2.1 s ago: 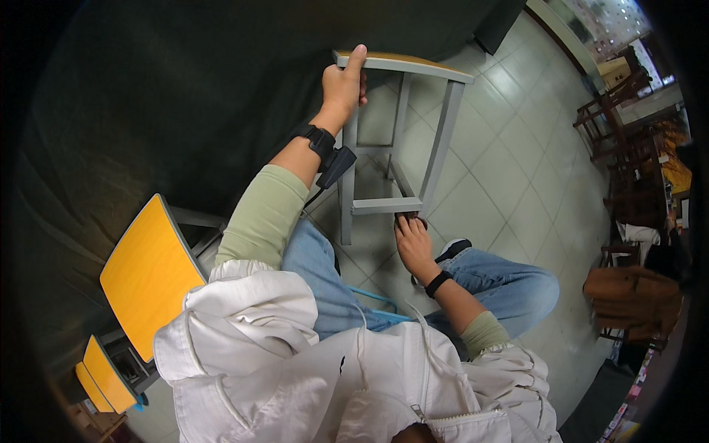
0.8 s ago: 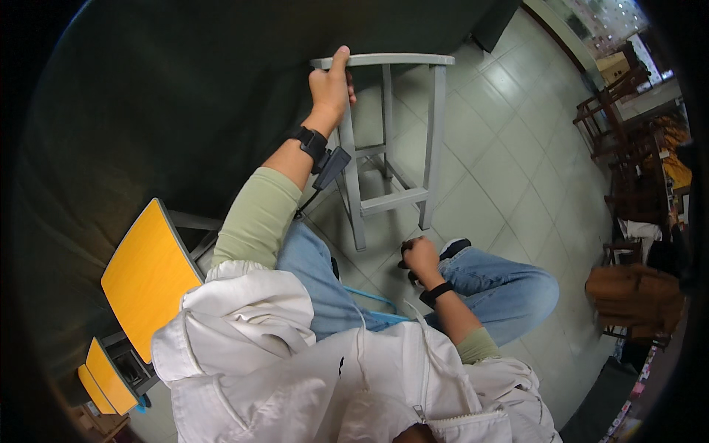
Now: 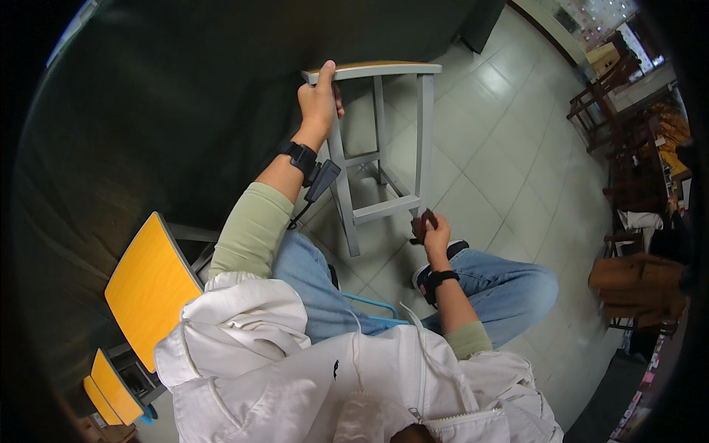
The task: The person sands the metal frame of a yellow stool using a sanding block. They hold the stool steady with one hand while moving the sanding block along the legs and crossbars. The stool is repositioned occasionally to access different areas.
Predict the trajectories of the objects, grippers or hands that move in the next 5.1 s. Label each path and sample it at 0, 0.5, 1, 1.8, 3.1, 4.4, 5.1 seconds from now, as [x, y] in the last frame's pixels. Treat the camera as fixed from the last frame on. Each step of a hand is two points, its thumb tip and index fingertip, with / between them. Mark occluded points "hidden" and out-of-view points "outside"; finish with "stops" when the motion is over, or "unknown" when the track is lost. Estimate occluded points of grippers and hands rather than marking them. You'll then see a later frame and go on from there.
yellow stool with gray metal frame: [380, 127] [379, 126] [380, 128] [382, 127] [390, 126] [374, 113] [415, 126]
dark brown sanding pad: [423, 225] [424, 217] [423, 216] [421, 234] [433, 167] hidden [364, 234]
left hand: [332, 63]/[335, 91] [331, 62]/[335, 90] [333, 63]/[336, 91] [335, 63]/[337, 89] [342, 70]/[348, 94] [456, 124]/[446, 121] [423, 113]/[415, 117]
right hand: [425, 219]/[429, 213] [426, 208]/[428, 205] [426, 205]/[426, 203] [426, 219]/[424, 219] [426, 158]/[431, 149] [381, 220]/[397, 208] [356, 237]/[371, 226]

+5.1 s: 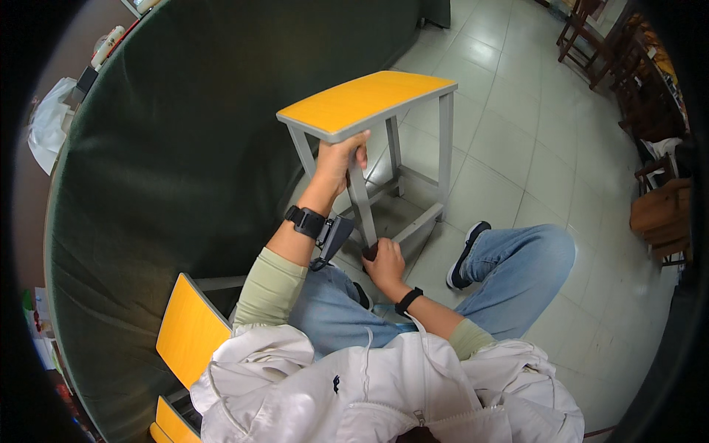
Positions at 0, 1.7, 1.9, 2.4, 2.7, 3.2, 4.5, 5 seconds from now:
yellow stool with gray metal frame: [377, 138] [341, 153] [339, 153] [340, 157] stops
dark brown sanding pad: [371, 253] [423, 202] [431, 205] [427, 212] [397, 239] [423, 215] [422, 213] [373, 277]
left hand: [366, 129]/[362, 136] [295, 161]/[297, 161] [297, 166]/[299, 164] [298, 170]/[299, 163] [298, 169]/[300, 166] stops
right hand: [364, 257]/[375, 243] [431, 220]/[420, 200] [432, 222]/[420, 202] [424, 235]/[417, 214] [393, 261]/[386, 243] [420, 229]/[408, 218] [420, 228]/[410, 217] [388, 269]/[371, 254]

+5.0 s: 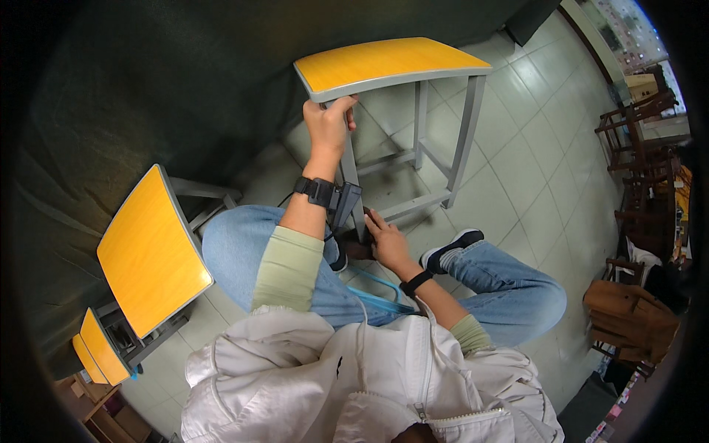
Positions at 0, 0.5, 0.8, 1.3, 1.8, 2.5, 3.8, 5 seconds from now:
dark brown sanding pad: [360, 241] [443, 197] [397, 232] [428, 189] [424, 201] [388, 216] [427, 201] [396, 220]
left hand: [351, 97]/[354, 98] [350, 96]/[353, 97] [349, 94]/[351, 96] [355, 99]/[358, 99] [375, 112]/[378, 112] [374, 107]/[375, 111] stops
right hand: [378, 238]/[367, 217] [435, 212]/[433, 193] [414, 214]/[412, 198] [439, 193]/[446, 176] [431, 220]/[434, 194] [378, 222]/[375, 215] [430, 208]/[432, 192] [392, 214]/[399, 202]

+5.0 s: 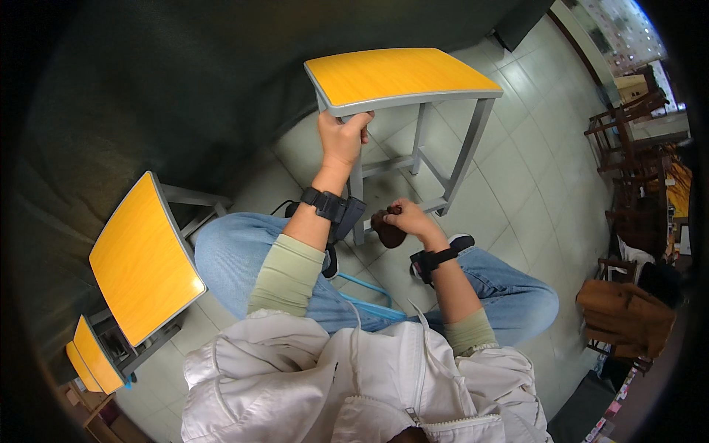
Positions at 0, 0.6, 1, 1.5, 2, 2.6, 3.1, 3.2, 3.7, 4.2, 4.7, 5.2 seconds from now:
dark brown sanding pad: [388, 226] [374, 221] [412, 208] [430, 205] [424, 204] [416, 206] [426, 202] [419, 205] stops
right hand: [384, 219]/[391, 208] [369, 242]/[367, 222] [410, 229]/[407, 207] [423, 218]/[423, 204] [422, 221]/[419, 204] [417, 219]/[411, 212] stops

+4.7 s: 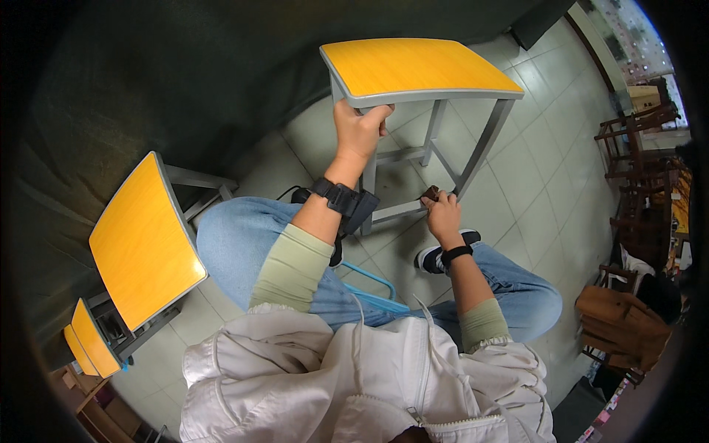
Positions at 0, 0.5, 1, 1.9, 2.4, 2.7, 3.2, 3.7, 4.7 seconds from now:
dark brown sanding pad: [431, 195] [426, 197] [428, 198] [427, 199] [407, 203] [412, 202] [449, 192] [395, 211] [380, 226]
right hand: [428, 207]/[423, 201] [428, 210]/[422, 204] [427, 211]/[421, 204] [426, 211]/[420, 203] [406, 218]/[397, 208] [413, 217]/[405, 206] [440, 210]/[443, 194] [388, 229]/[382, 211] [379, 236]/[373, 214]

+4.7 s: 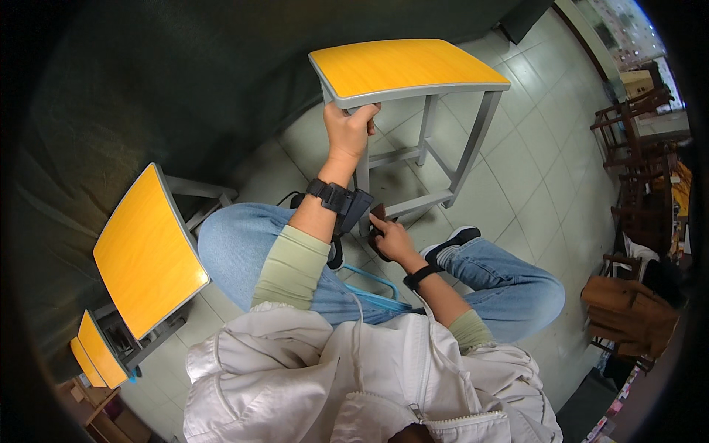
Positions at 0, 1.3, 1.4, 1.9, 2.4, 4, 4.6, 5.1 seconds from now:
dark brown sanding pad: [378, 227] [375, 211] [380, 215] [439, 190] [390, 213] [442, 209] [439, 210] [447, 205]
right hand: [377, 237]/[370, 215] [376, 226]/[373, 210] [385, 222]/[380, 209] [432, 202]/[432, 191] [399, 218]/[402, 205] [443, 202]/[443, 197] [439, 204]/[441, 198] [448, 194]/[450, 193]

